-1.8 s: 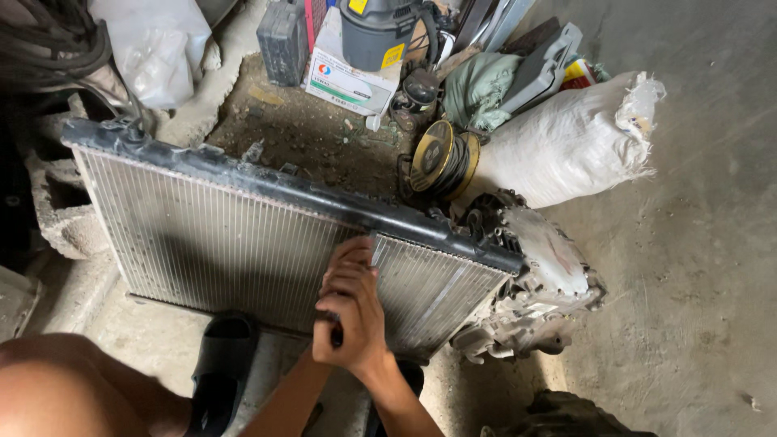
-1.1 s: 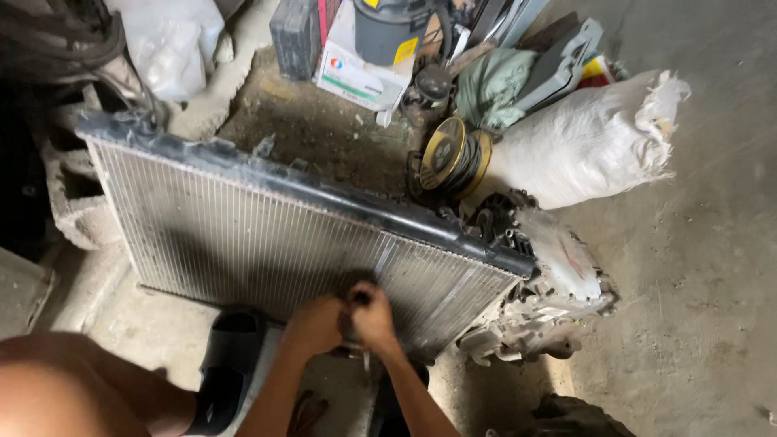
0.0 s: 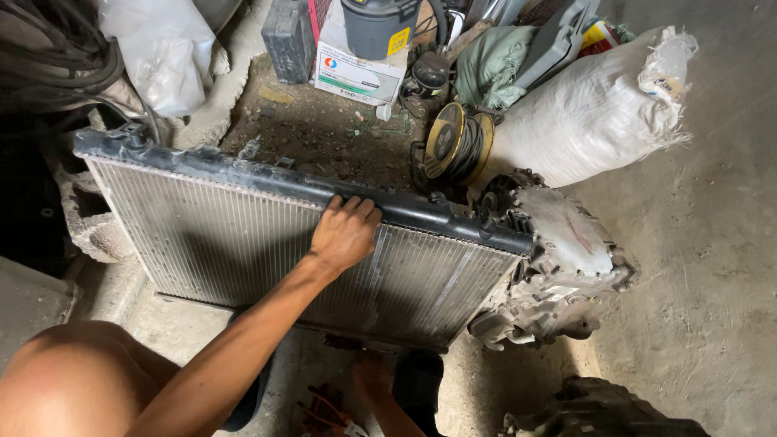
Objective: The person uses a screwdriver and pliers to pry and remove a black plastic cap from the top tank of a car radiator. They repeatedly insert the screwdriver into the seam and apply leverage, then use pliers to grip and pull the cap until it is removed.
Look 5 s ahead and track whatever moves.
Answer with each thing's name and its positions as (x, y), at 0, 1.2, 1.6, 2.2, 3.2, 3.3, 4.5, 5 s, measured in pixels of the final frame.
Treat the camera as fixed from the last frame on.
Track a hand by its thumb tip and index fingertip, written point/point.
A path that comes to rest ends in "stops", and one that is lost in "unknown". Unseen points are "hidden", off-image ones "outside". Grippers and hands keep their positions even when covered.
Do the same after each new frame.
car radiator with black top tank: (301, 249) (301, 249) (301, 249) (301, 249) (301, 249) (301, 249) (282, 248) (277, 261)
black-handled screwdriver: (364, 345) (361, 345) (362, 344) (363, 345) (348, 354) (346, 357) hidden (302, 302)
left hand: (362, 233)/(370, 221) (372, 227)/(384, 221) (373, 222)/(384, 222) (348, 300)/(364, 283) (332, 190)/(319, 179) (335, 192)/(322, 180) (339, 191)/(322, 164) (339, 195)/(321, 170)
right hand: (354, 362)/(359, 343) (345, 382)/(353, 333) (356, 365)/(363, 362) (361, 361)/(365, 352) (324, 337)/(330, 332) (324, 350)/(324, 334) (282, 301)/(281, 294) (283, 310)/(282, 307)

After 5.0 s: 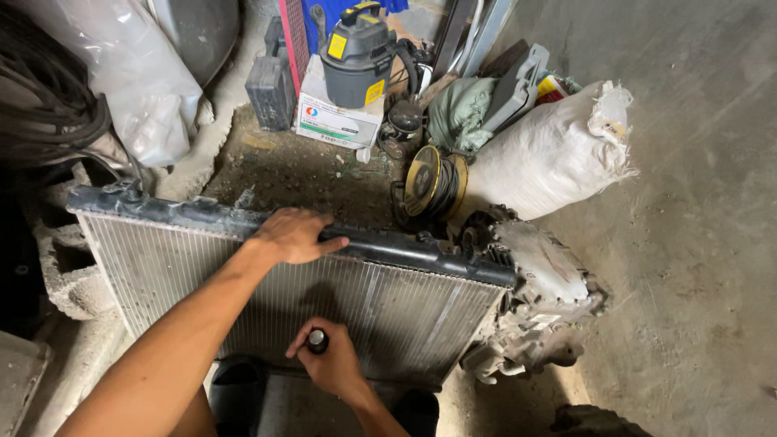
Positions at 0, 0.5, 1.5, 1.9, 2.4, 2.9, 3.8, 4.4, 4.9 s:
car radiator with black top tank: (291, 303) (290, 296) (272, 329) (275, 323) (276, 316) (281, 332) (284, 330) (272, 293) (292, 308)
black-handled screwdriver: (317, 339) (388, 297) (393, 329) (378, 334) (404, 316) (408, 317) (385, 337) hidden hidden
left hand: (348, 242)/(329, 221) (347, 247)/(333, 224) (355, 312)/(343, 280) (346, 315)/(351, 258) (326, 307)/(351, 261) (324, 319)/(350, 285) (337, 317)/(347, 272) (342, 300)/(356, 255) (329, 294)/(343, 263)
right hand: (300, 347)/(300, 345) (410, 271)/(393, 286) (435, 332)/(404, 345) (403, 344)/(371, 341) (441, 304)/(415, 325) (450, 295)/(424, 317) (401, 326)/(381, 343) (347, 315)/(343, 321) (339, 289)/(336, 305)

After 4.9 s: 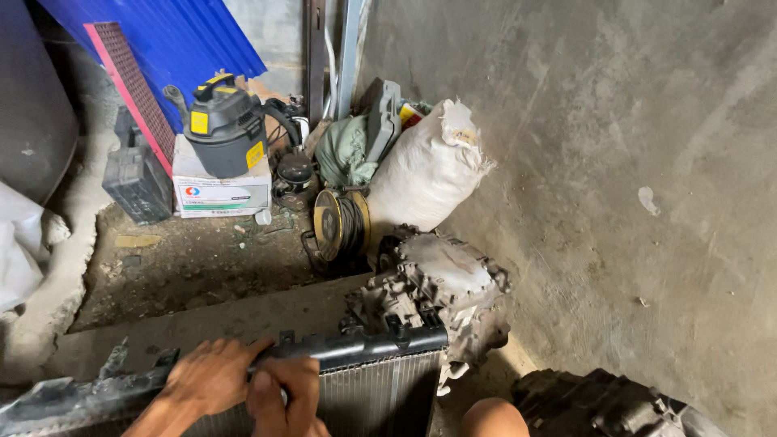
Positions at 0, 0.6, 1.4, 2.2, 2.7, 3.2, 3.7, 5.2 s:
car radiator with black top tank: (218, 410) outside outside outside outside outside (203, 427) outside
black-handled screwdriver: hidden (283, 309) (298, 328) (274, 352) (296, 294) (294, 299) (292, 314) (291, 310)
left hand: (255, 378)/(262, 340) (289, 374)/(272, 334) (271, 326)/(247, 350) (264, 330)/(248, 352) (269, 335)/(250, 366) (268, 330)/(254, 348) (271, 328)/(251, 344) (270, 330)/(255, 341)
right hand: (256, 370)/(258, 388) (294, 261)/(286, 290) (309, 287)/(302, 319) (270, 329)/(279, 357) (309, 250)/(301, 276) (298, 232)/(293, 261) (301, 269)/(294, 302) (298, 241)/(291, 264)

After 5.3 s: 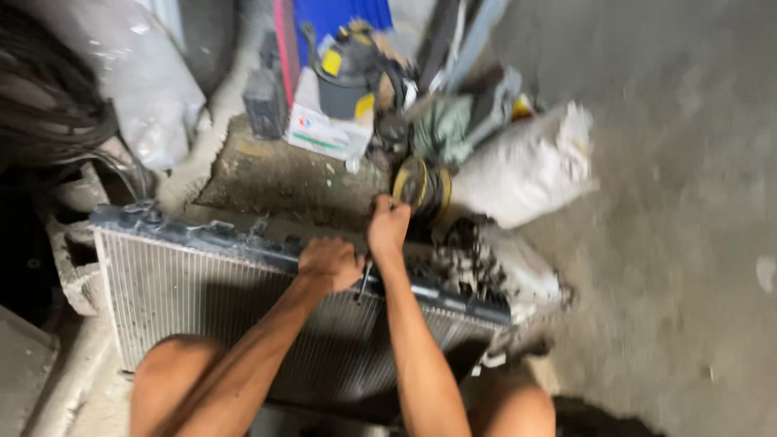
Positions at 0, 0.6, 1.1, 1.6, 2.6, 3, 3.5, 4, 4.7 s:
black-handled screwdriver: (373, 249) (395, 258) (403, 273) (398, 272) (388, 264) (389, 245) (390, 238) (390, 238) (403, 235)
left hand: (362, 254)/(343, 258) (360, 252)/(342, 255) (362, 250)/(343, 256) (367, 248)/(347, 255) (368, 248)/(348, 260) (366, 255)/(345, 262) (382, 288)/(341, 265) (382, 284)/(342, 264) (383, 280)/(337, 269)
right hand: (394, 192)/(384, 209) (410, 220)/(396, 248) (431, 245)/(412, 275) (417, 239)/(406, 269) (399, 232)/(387, 265) (412, 200)/(403, 226) (406, 187)/(399, 208) (405, 179)/(398, 199) (419, 189)/(414, 213)

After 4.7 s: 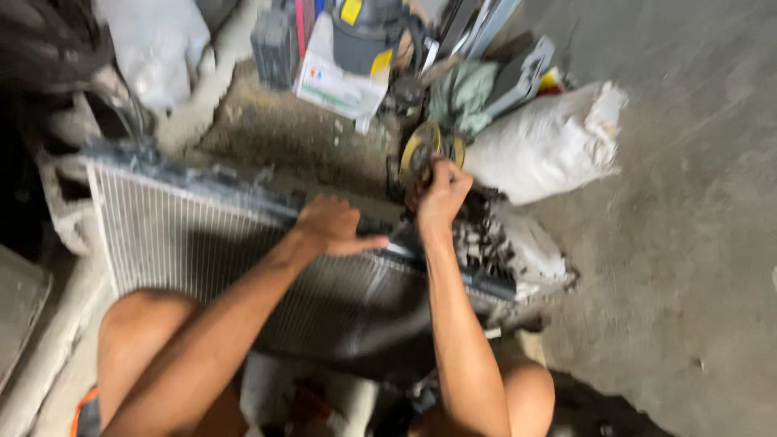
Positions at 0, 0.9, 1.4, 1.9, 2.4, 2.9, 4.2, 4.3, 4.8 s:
black-handled screwdriver: (413, 204) (410, 233) (405, 207) (405, 201) (401, 214) (400, 207) (398, 212) (398, 213) (406, 204)
left hand: (386, 249)/(338, 232) (381, 259)/(365, 215) (386, 251)/(366, 213) (389, 248)/(367, 214) (387, 256)/(366, 217) stops
right hand: (436, 155)/(428, 181) (440, 201)/(421, 225) (439, 152)/(425, 170) (435, 140)/(423, 161) (430, 165)/(416, 178) (429, 144)/(417, 167) (426, 153)/(416, 177) (427, 150)/(418, 173) (430, 138)/(421, 159)

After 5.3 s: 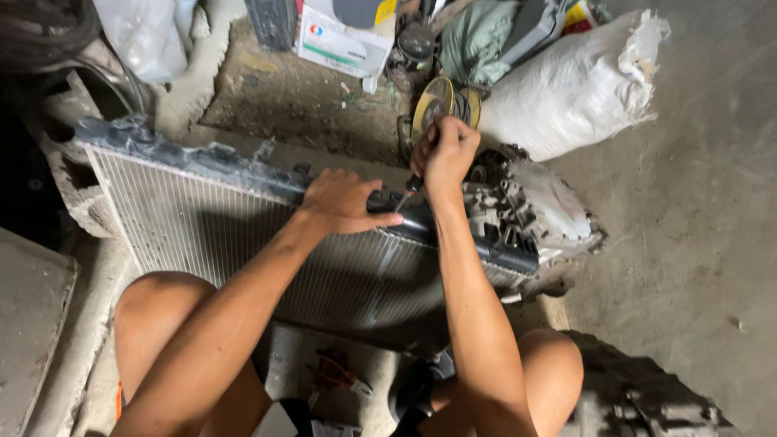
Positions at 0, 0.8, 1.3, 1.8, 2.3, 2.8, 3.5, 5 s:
black-handled screwdriver: (416, 180) (423, 182) (436, 190) (429, 180) (421, 172) (420, 168) (433, 178) (397, 206)
left hand: (400, 224)/(377, 184) (402, 225)/(375, 188) (401, 227)/(375, 187) (401, 221)/(374, 184) (399, 213)/(373, 181) (400, 209)/(375, 178) (386, 219)/(372, 187) (383, 236)/(353, 199)
right hand: (443, 114)/(435, 141) (462, 122)/(453, 146) (486, 140)/(475, 161) (471, 121)/(462, 141) (460, 109)/(451, 129) (459, 102)/(442, 118) (462, 107)/(459, 130) (419, 164)/(402, 197)

